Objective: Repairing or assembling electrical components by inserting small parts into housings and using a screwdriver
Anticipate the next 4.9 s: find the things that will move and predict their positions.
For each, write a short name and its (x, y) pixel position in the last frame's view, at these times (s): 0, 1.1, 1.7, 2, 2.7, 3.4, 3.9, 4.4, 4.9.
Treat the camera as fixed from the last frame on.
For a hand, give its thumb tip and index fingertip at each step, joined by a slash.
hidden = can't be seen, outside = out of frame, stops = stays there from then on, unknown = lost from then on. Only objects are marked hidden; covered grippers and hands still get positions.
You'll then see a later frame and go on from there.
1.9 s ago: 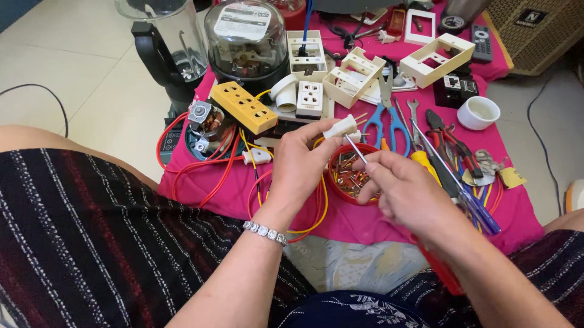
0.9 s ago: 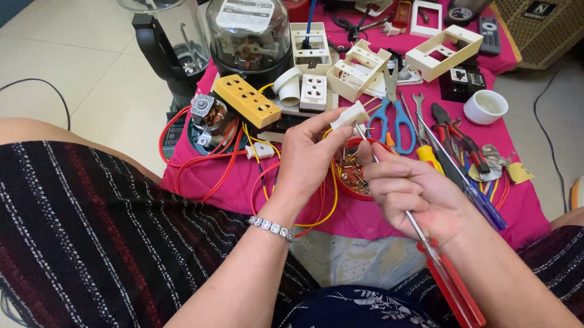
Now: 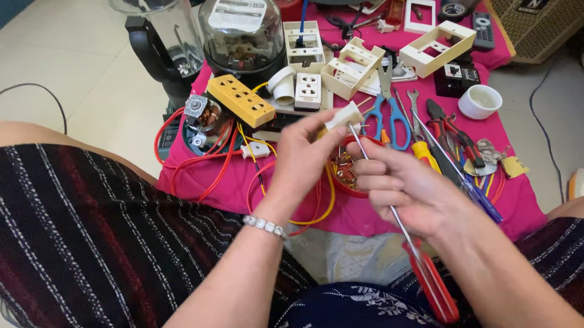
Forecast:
white plug with yellow wires: (345, 118) hidden (292, 101) hidden hidden (293, 113) stops
white plug with red wires: hidden (324, 151) (321, 159) (323, 160) (325, 156) (361, 128) (357, 127) (303, 100) (313, 108)
long screwdriver with red handle: (401, 222) (395, 182) stops
left hand: (343, 134)/(337, 114) (284, 127)/(314, 108) (288, 123)/(285, 86) (283, 125)/(296, 95) (295, 132)/(300, 103) (343, 130)/(345, 129) (358, 135)/(351, 133) (303, 109)/(299, 108) (312, 119)/(306, 119)
right hand: (369, 140)/(359, 148) (353, 128)/(352, 126) (317, 145)/(342, 145) (322, 148)/(332, 153) (325, 144)/(335, 151) (374, 119)/(368, 117) (368, 122)/(365, 120) (319, 150)/(316, 148) (329, 140)/(330, 135)

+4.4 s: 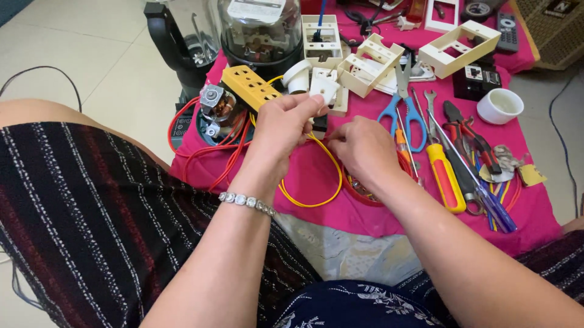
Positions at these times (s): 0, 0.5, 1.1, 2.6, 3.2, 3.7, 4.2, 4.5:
white plug with red wires: (324, 90) (333, 99) (366, 126) (374, 129) (374, 130) (374, 127) (358, 109) (351, 110)
left hand: (323, 100)/(317, 100) (331, 111)/(323, 111) (361, 139)/(356, 136) (367, 141)/(363, 138) (370, 143)/(365, 139) (370, 137)/(362, 123) (351, 118)/(348, 112) (344, 116)/(348, 117)
right hand: (334, 144)/(330, 142) (346, 133)/(346, 129) (378, 135)/(379, 129) (374, 136)/(389, 108) (375, 136)/(387, 111) (385, 122)/(390, 106) (415, 125)/(410, 129) (417, 170)/(411, 170)

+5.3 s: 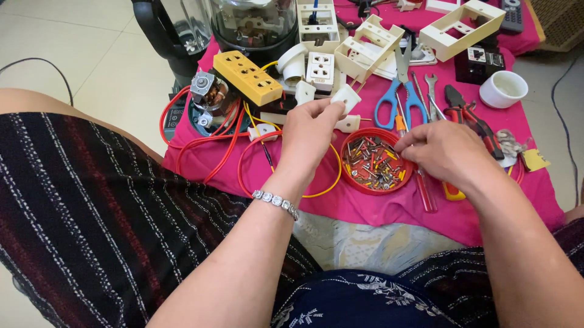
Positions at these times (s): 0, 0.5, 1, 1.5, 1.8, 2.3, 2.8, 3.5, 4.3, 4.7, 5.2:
white plug with red wires: (346, 99) (345, 100) (346, 100) (346, 100) (345, 101) (343, 101) (324, 91) (323, 89) (334, 95) (338, 103) (339, 104)
round red dish of screws: (377, 161) (377, 161) (377, 161) (377, 161) (377, 161) (377, 161) (377, 161) (402, 136) (371, 159) stops
left hand: (339, 106)/(340, 108) (338, 107)/(341, 109) (339, 107)/(340, 108) (339, 107)/(340, 108) (337, 108)/(339, 108) (335, 108)/(339, 110) (317, 98)/(323, 101) (317, 95)/(319, 98) (327, 103)/(331, 106) (333, 109)/(331, 113) (334, 110)/(331, 112)
right hand: (409, 155)/(401, 153) (408, 149)/(400, 147) (414, 153)/(406, 155) (412, 161)/(402, 163) (410, 160)/(399, 163) (388, 161)/(376, 159) (403, 145)/(405, 139) (436, 130)/(439, 130) (407, 140)/(392, 135) (409, 145)/(391, 145) (412, 154)/(397, 155)

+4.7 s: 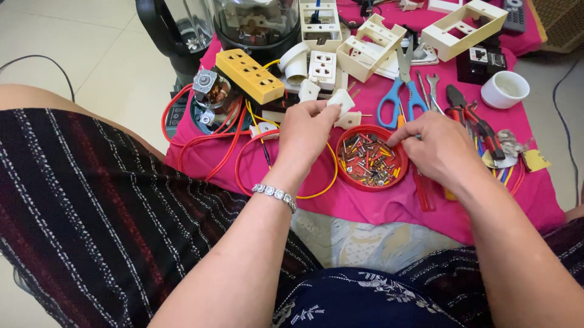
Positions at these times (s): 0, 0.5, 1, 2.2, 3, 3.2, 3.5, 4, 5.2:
right hand: (411, 144)/(393, 145) (413, 154)/(398, 154) (416, 159)/(399, 163) (380, 169)/(373, 164) (398, 142)/(395, 143) (404, 142)/(396, 138) (397, 149)/(390, 150) (391, 152)/(375, 145) (381, 152)/(376, 150)

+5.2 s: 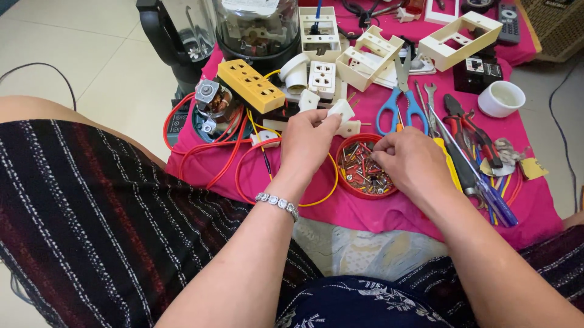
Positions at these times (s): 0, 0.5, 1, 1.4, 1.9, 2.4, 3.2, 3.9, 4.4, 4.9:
white plug with red wires: (340, 111) (344, 111) (347, 111) (348, 113) (359, 118) (361, 120) (367, 115) stops
left hand: (336, 119)/(329, 115) (338, 118)/(332, 116) (341, 117)/(335, 115) (342, 119)/(338, 118) (356, 126)/(350, 127) (361, 128)/(355, 131) (363, 124)/(360, 123) (362, 126)/(361, 121) (367, 128)/(363, 118) (363, 124)/(361, 122)
right hand: (378, 159)/(374, 157) (382, 154)/(380, 154) (373, 157)/(373, 155) (381, 136)/(380, 128) (371, 125)/(366, 119) (368, 124)/(367, 118) (371, 123)/(378, 120) (373, 120)/(377, 125) (376, 126)/(376, 135) (375, 118)/(382, 121)

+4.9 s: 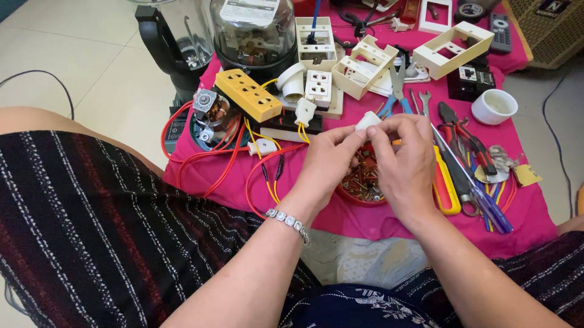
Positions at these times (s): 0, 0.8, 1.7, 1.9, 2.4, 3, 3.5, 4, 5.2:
white plug with red wires: (369, 123) (368, 120) (370, 123) (372, 125) (340, 117) (337, 118) (331, 113) stops
long screwdriver with red handle: (408, 172) (408, 172) (408, 172) (408, 172) (408, 172) (455, 160) (425, 184) (422, 185) (415, 187)
left hand: (361, 134)/(359, 132) (361, 131)/(359, 129) (362, 137)/(364, 131) (363, 137)/(362, 132) (333, 124)/(330, 120) (334, 126)/(332, 120) (327, 121)/(326, 115) (329, 121)/(327, 115) (331, 119)/(324, 107)
right hand: (373, 128)/(380, 131) (375, 127)/(375, 122) (376, 130)/(380, 128) (379, 127)/(393, 120) (418, 187)/(424, 188) (460, 184)/(469, 169) (431, 204)/(423, 180) (424, 202)/(415, 179) (414, 203)/(417, 188)

